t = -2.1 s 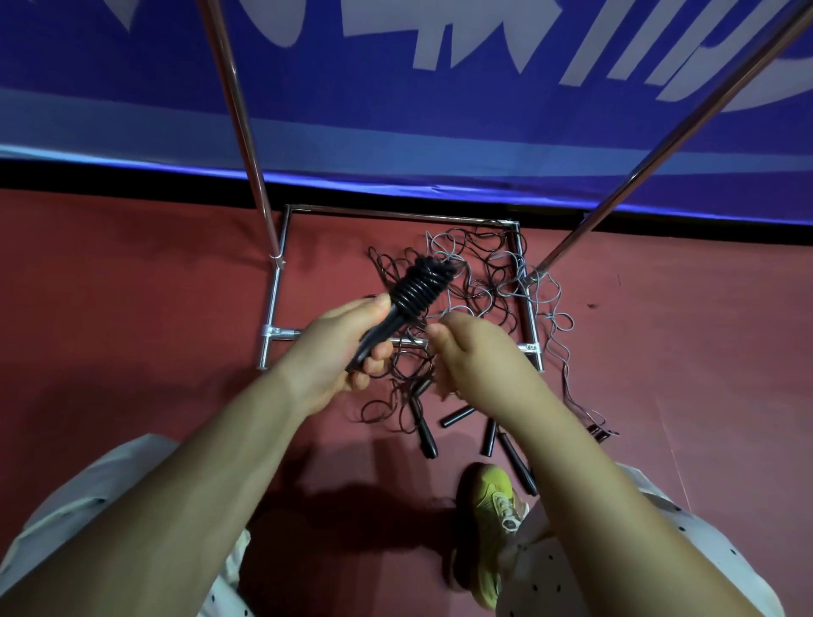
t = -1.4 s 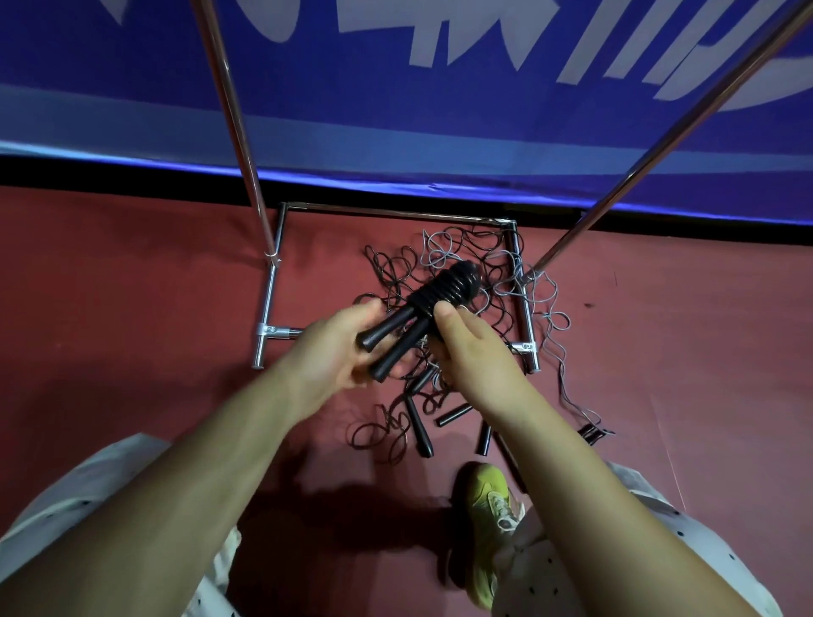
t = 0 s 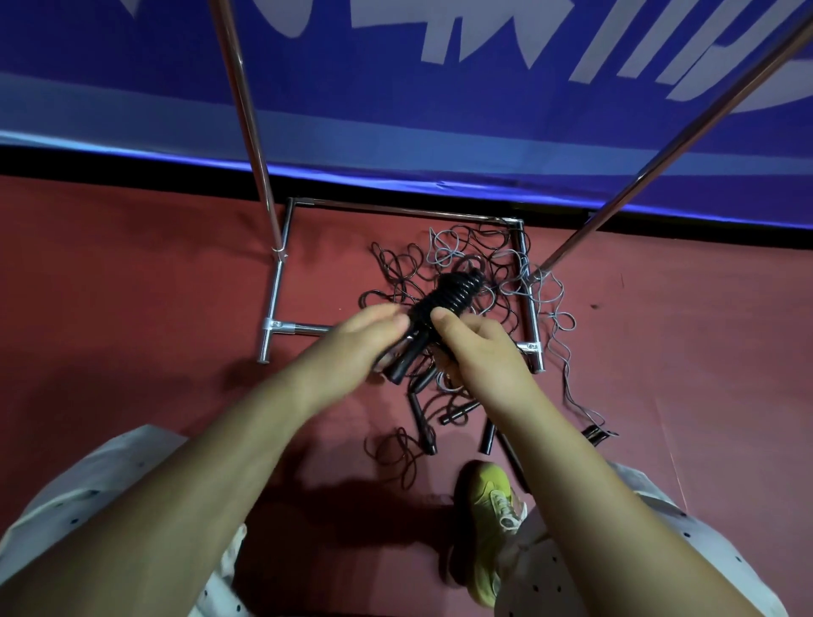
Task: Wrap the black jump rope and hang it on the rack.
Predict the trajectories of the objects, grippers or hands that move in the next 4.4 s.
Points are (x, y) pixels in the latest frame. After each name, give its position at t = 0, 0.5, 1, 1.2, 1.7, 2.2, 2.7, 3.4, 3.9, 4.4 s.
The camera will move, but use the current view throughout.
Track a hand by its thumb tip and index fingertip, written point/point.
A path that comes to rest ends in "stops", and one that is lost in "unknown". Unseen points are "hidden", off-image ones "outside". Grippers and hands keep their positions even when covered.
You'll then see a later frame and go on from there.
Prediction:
black jump rope with slim handles: (434, 312) (428, 309) (414, 300) (428, 319) (428, 307) (434, 304) (447, 321) (431, 311) stops
left hand: (408, 311)/(420, 316) (397, 307)/(412, 364) (384, 303)/(387, 345) (405, 336)/(385, 348) (411, 303)/(442, 384) (421, 314)/(402, 368) (418, 342)/(384, 353) (401, 311)/(415, 363) (410, 332)/(391, 359) (406, 316)/(437, 389)
right hand: (429, 309)/(440, 349) (433, 314)/(433, 358) (444, 299)/(402, 356) (428, 304)/(406, 355) (434, 308)/(427, 340) (432, 311)/(428, 359) (429, 311)/(430, 373) (431, 312)/(421, 372) (424, 313)/(407, 377) (421, 324)/(415, 359)

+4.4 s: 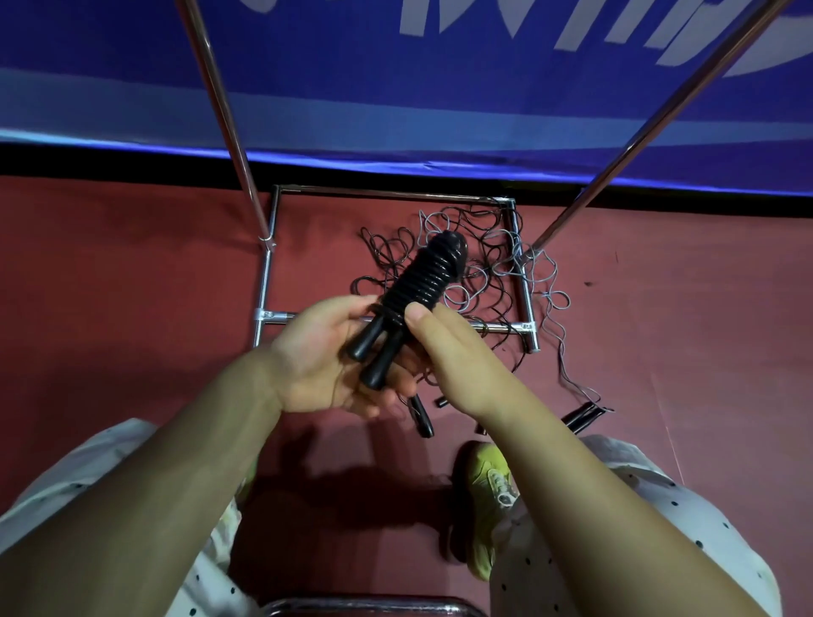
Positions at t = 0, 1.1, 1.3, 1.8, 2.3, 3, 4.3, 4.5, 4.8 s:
black jump rope with slim handles: (413, 293) (414, 286) (436, 297) (429, 290) (405, 285) (412, 300) (418, 296) (418, 302) (422, 307)
left hand: (385, 297)/(418, 369) (380, 302)/(390, 324) (398, 314)/(393, 326) (386, 292)/(438, 351) (374, 283)/(397, 337) (393, 319)/(371, 342) (390, 298)/(387, 349) (393, 311)/(383, 351) (418, 362)/(399, 357)
right hand: (401, 304)/(397, 341) (403, 298)/(396, 352) (406, 297)/(398, 354) (425, 317)/(414, 340) (408, 296)/(426, 357) (416, 288)/(402, 353) (413, 296)/(434, 359) (411, 299)/(408, 365) (397, 308)/(413, 355)

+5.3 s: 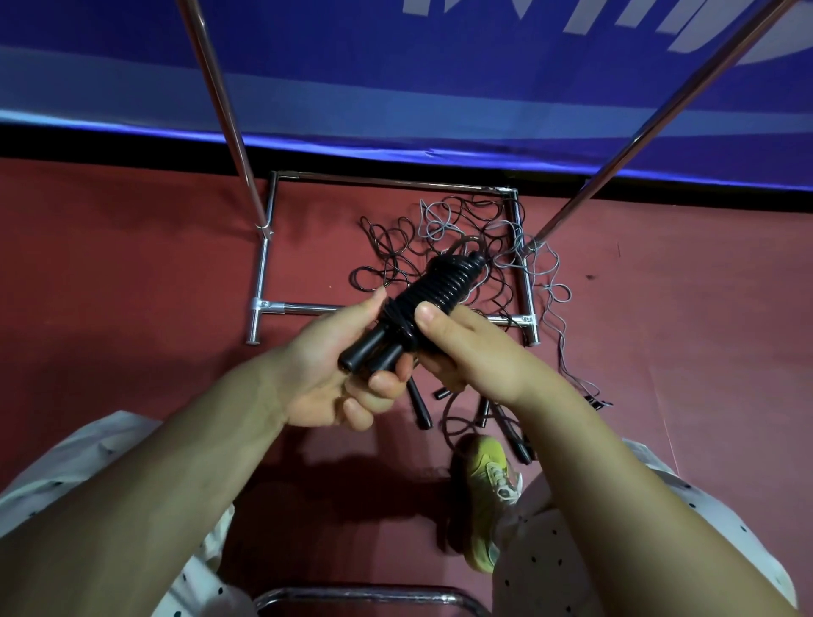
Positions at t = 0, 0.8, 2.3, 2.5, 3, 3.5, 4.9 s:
black jump rope with slim handles: (419, 305) (445, 308) (434, 318) (445, 307) (460, 332) (468, 355) (444, 356)
left hand: (389, 284)/(407, 374) (422, 319)/(410, 355) (393, 307)/(421, 364) (412, 312)/(427, 350) (445, 370)/(437, 362) (455, 327)/(464, 422) (420, 314)/(467, 420)
right hand: (413, 301)/(418, 360) (433, 319)/(422, 362) (437, 326)/(474, 374) (449, 310)/(459, 360) (441, 333)/(457, 364) (464, 339)/(475, 374) (451, 361)/(452, 379)

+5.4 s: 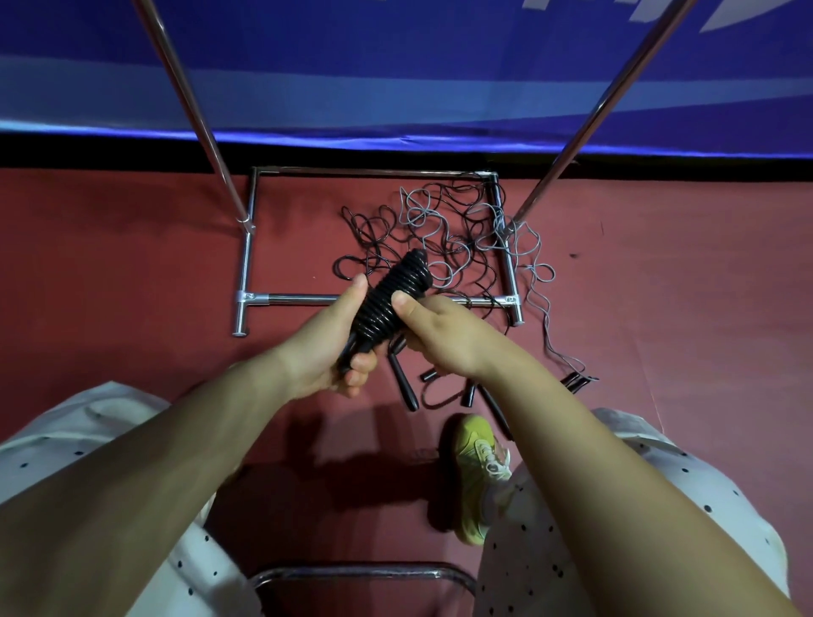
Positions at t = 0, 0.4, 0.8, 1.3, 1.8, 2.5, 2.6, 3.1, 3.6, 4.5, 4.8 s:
black jump rope with slim handles: (386, 303) (389, 299) (399, 307) (393, 318) (391, 318) (393, 305) (395, 306) (368, 297) (336, 273) (321, 258) (353, 282)
left hand: (366, 271)/(383, 351) (373, 279)/(370, 336) (393, 321)/(380, 306) (377, 286)/(424, 370) (387, 290)/(401, 359) (386, 306)/(376, 317) (395, 327)/(377, 315) (369, 304)/(383, 295) (335, 265)/(366, 272) (317, 238)/(363, 249) (367, 284)/(374, 289)
right hand: (391, 291)/(409, 340) (392, 301)/(409, 354) (395, 279)/(400, 334) (397, 294)/(408, 334) (405, 288)/(417, 341) (399, 273)/(397, 335) (397, 273)/(394, 331) (408, 277)/(392, 303) (402, 325)/(416, 295) (408, 298)/(432, 292) (412, 277)/(414, 299)

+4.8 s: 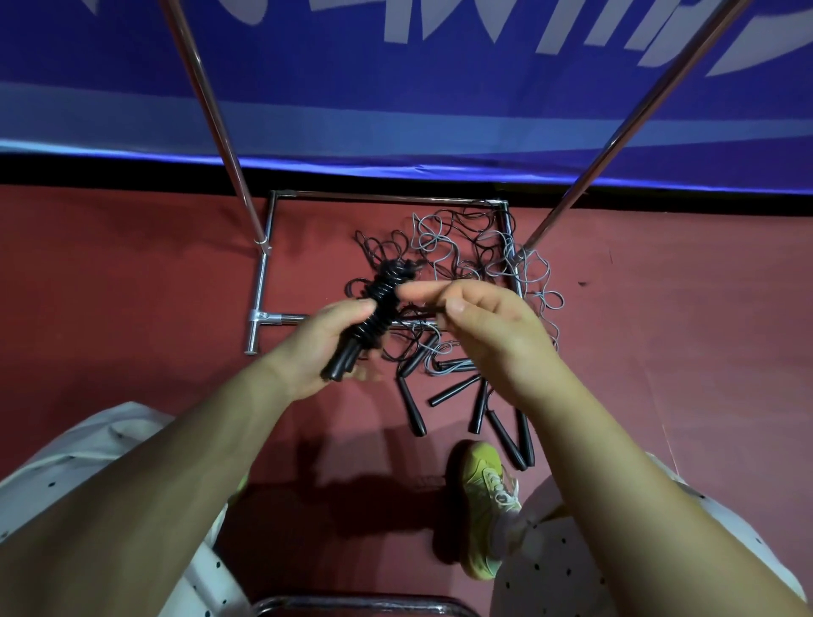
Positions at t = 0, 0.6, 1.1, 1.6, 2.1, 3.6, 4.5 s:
black jump rope with slim handles: (375, 313) (373, 303) (382, 287) (378, 278) (374, 300) (374, 314) (347, 330)
left hand: (386, 314)/(392, 318) (391, 327)/(394, 305) (382, 297)/(413, 298) (383, 288)/(384, 261) (389, 323)/(402, 244) (367, 329)/(384, 262) (367, 302)/(354, 296)
right hand: (434, 312)/(436, 334) (446, 288)/(420, 289) (460, 249)/(447, 248) (414, 270)/(412, 265) (403, 286)/(406, 280) (410, 244)/(376, 260) (430, 254)/(376, 296)

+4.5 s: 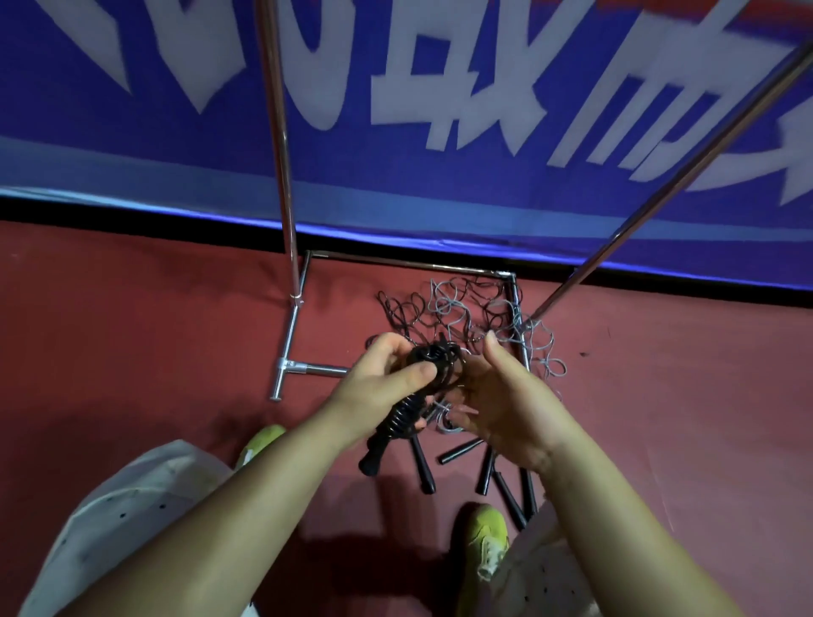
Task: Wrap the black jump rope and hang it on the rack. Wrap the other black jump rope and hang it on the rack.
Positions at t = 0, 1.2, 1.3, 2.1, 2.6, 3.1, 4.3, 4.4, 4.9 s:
black jump rope with slim handles: (412, 392) outside outside hidden hidden hidden hidden hidden hidden
black jump rope with thick handles: (422, 464) (422, 464) (422, 464) (422, 464) (420, 453) (406, 428) (393, 415) (398, 434) (416, 450)
left hand: (432, 372)/(416, 364) outside outside (406, 391)/(407, 400) (379, 420)/(384, 429) (395, 452)/(377, 449) (413, 412)/(409, 418) (413, 439)/(412, 441) (444, 440)/(443, 447)
right hand: (480, 338)/(435, 366) outside outside (436, 395)/(441, 400) (412, 442)/(417, 451) (415, 425)/(419, 420) (468, 382)/(462, 385) (481, 357)/(455, 349) (451, 356)/(455, 407)

